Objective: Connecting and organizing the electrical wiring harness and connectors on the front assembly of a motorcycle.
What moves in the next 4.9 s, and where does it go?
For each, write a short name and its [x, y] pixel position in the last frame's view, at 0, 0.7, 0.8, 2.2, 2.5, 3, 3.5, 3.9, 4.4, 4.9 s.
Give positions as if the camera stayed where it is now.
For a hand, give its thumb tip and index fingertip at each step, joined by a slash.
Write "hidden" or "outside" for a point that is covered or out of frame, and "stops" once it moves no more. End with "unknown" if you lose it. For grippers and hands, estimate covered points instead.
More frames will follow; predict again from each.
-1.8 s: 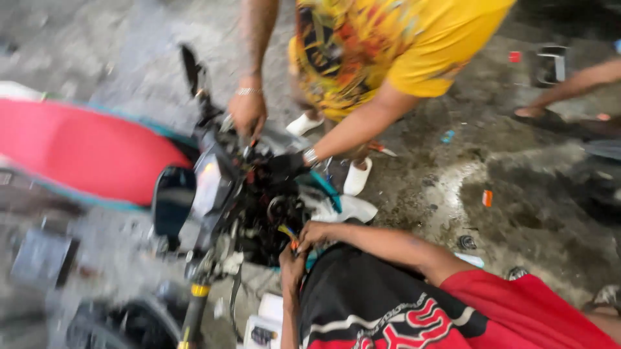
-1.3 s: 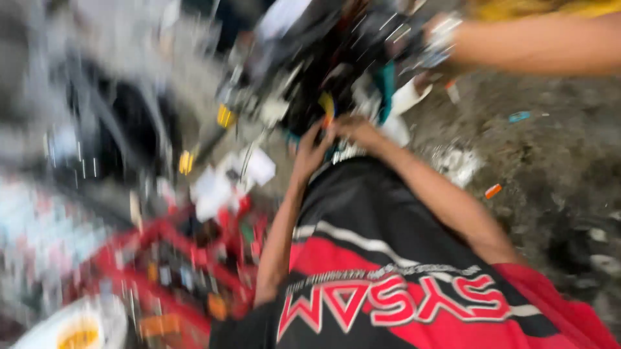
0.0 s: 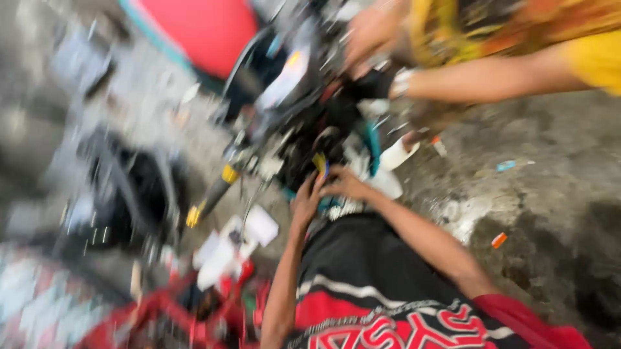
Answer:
black connector with colored wires: [320, 178] [319, 183] [320, 186] [318, 182] [318, 183] [323, 177] [331, 179] [332, 188] [347, 185] [350, 190]
black electrical tape roll: hidden hidden hidden hidden hidden hidden hidden [346, 198] [361, 179] hidden
left hand: [321, 180]/[316, 172] [326, 191]/[321, 185] [329, 191]/[325, 187] [332, 186]/[304, 173] [335, 187]/[322, 175] [333, 181]/[328, 172] [339, 191]/[333, 182] [349, 190]/[351, 191] [344, 182]/[348, 189] [340, 179]/[355, 182]
right hand: [317, 196]/[318, 184] [323, 194]/[321, 178] [326, 195]/[322, 182] [316, 179]/[317, 180] [321, 180]/[320, 177] [317, 185]/[324, 170] [323, 190]/[332, 180] [337, 205]/[355, 198] [361, 181]/[361, 178] [356, 186]/[351, 182]

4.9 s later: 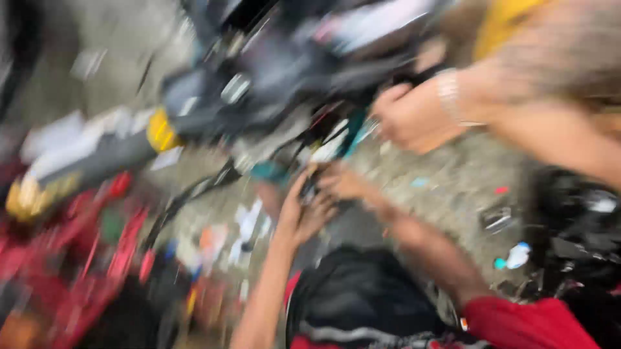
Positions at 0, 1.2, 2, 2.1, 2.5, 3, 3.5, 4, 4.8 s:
black connector with colored wires: [310, 186] hidden [315, 168] [314, 169] [306, 174] [311, 176] [305, 176] [314, 180] [295, 173]
black electrical tape roll: hidden hidden [334, 164] [335, 163] [335, 187] [337, 183] [321, 170] [300, 169] [332, 177]
left hand: [309, 175]/[324, 185] [321, 176]/[318, 168] [319, 182]/[327, 180] [319, 179]/[327, 180] [316, 179]/[308, 175] [319, 183]/[311, 180] [314, 175]/[317, 187] [306, 168]/[318, 178] [271, 186]/[290, 163]
right hand: [315, 180]/[312, 171] [303, 192]/[302, 184] [334, 166]/[332, 153] [332, 165]/[332, 154] [329, 178]/[324, 174] [327, 176]/[329, 176] [311, 171]/[311, 165] [310, 166]/[310, 168] [287, 182]/[285, 170]

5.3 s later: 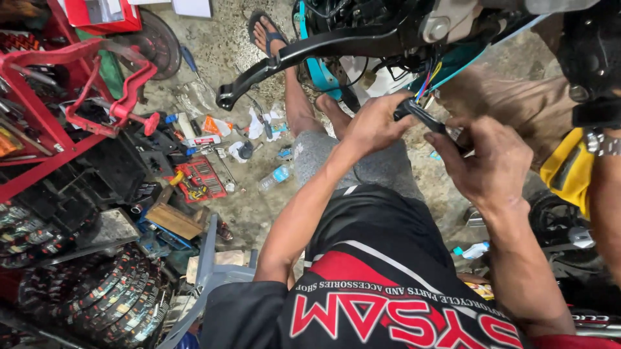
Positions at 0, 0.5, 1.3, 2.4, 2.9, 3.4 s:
black connector with colored wires: [405, 109] [403, 105] [387, 95] [385, 103] [396, 97] [387, 94]
black electrical tape roll: [458, 139] [418, 104] [410, 100] [381, 74] [400, 74] [422, 103]
left hand: [419, 114]/[415, 110] [416, 122]/[412, 124] [385, 107]/[381, 82] [410, 107]/[389, 109] [404, 105]/[393, 99] [399, 96]/[398, 95]
right hand: [431, 134]/[454, 122] [414, 104]/[415, 90] [398, 104]/[400, 86] [390, 89]/[395, 87] [397, 92]/[415, 80] [413, 115]/[424, 97]

